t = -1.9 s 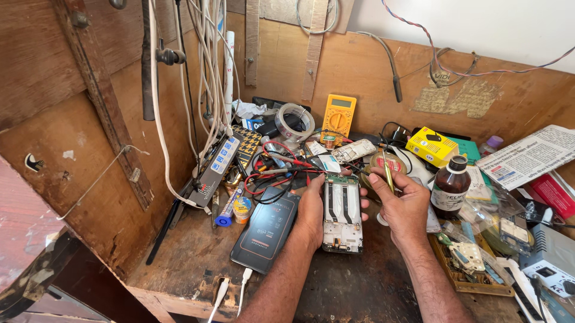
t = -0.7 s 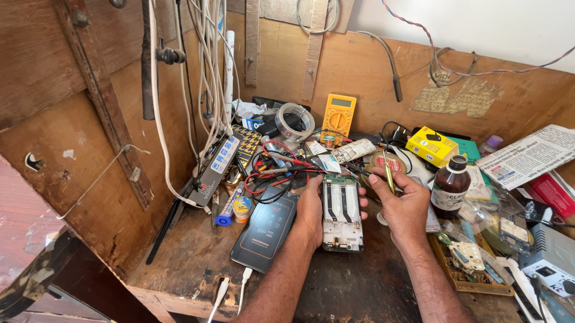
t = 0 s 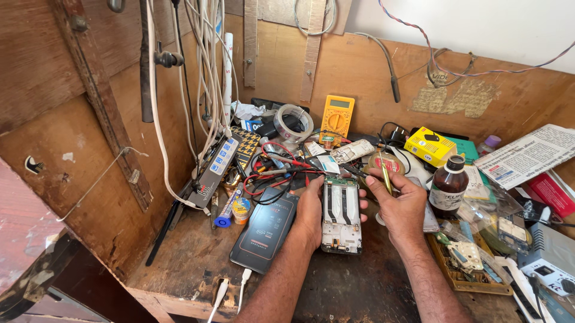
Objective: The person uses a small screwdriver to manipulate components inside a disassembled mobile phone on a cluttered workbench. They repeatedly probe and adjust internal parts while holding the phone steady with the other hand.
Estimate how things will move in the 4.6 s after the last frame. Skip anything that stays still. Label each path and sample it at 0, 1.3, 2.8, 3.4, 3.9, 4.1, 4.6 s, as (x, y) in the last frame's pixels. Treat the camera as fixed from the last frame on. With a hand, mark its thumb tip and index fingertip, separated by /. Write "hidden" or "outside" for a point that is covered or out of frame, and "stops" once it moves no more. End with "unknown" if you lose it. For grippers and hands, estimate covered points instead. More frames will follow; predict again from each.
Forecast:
small yellow-green screwdriver: (386, 179) (386, 178) (384, 179) (384, 179) (414, 174) stops
black and red cutter tool: (356, 172) (353, 173) (353, 173) (354, 172) (386, 159) (390, 160) (385, 162)
left hand: (322, 177)/(351, 178) (323, 178)/(355, 180) (322, 177)/(356, 181) (323, 179)/(360, 181) (321, 176)/(360, 186) stops
right hand: (370, 180)/(373, 169) (369, 182)/(368, 173) (370, 181)/(373, 172) (372, 181)/(374, 172) (401, 168)/(406, 163) (404, 168)/(411, 163) (404, 169)/(412, 163)

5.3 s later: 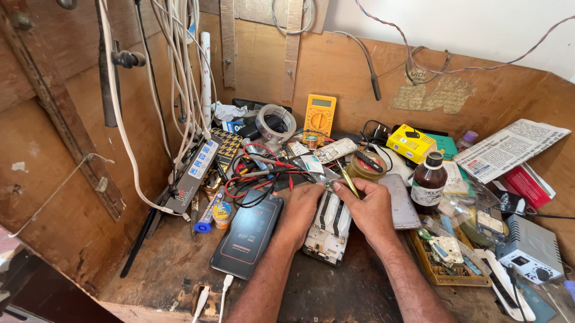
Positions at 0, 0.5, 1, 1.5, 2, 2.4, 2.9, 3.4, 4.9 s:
small yellow-green screwdriver: (349, 183) (348, 184) (345, 185) (341, 187) (341, 187) (340, 187) (339, 187) (361, 188) (359, 193)
right hand: (337, 186)/(336, 184) (336, 187)/(337, 184) (332, 187)/(336, 190) (331, 188)/(338, 193) (331, 189)/(335, 194) (330, 188)/(335, 192) (330, 188)/(337, 189) (362, 201)/(359, 186) (341, 195)/(341, 188)

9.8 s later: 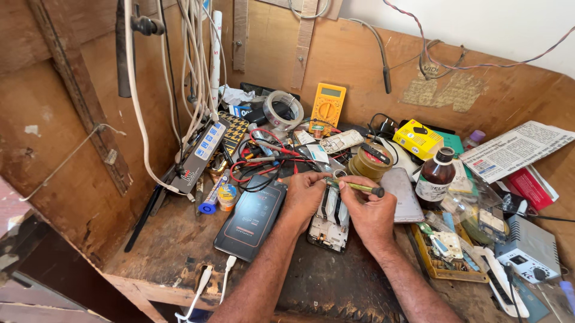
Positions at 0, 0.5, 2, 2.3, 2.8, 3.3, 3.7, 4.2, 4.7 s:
right hand: (342, 186)/(341, 179) (341, 186)/(341, 179) (342, 187)/(341, 181) (347, 184)/(347, 177) (351, 183)/(352, 176) (348, 185)/(348, 178) stops

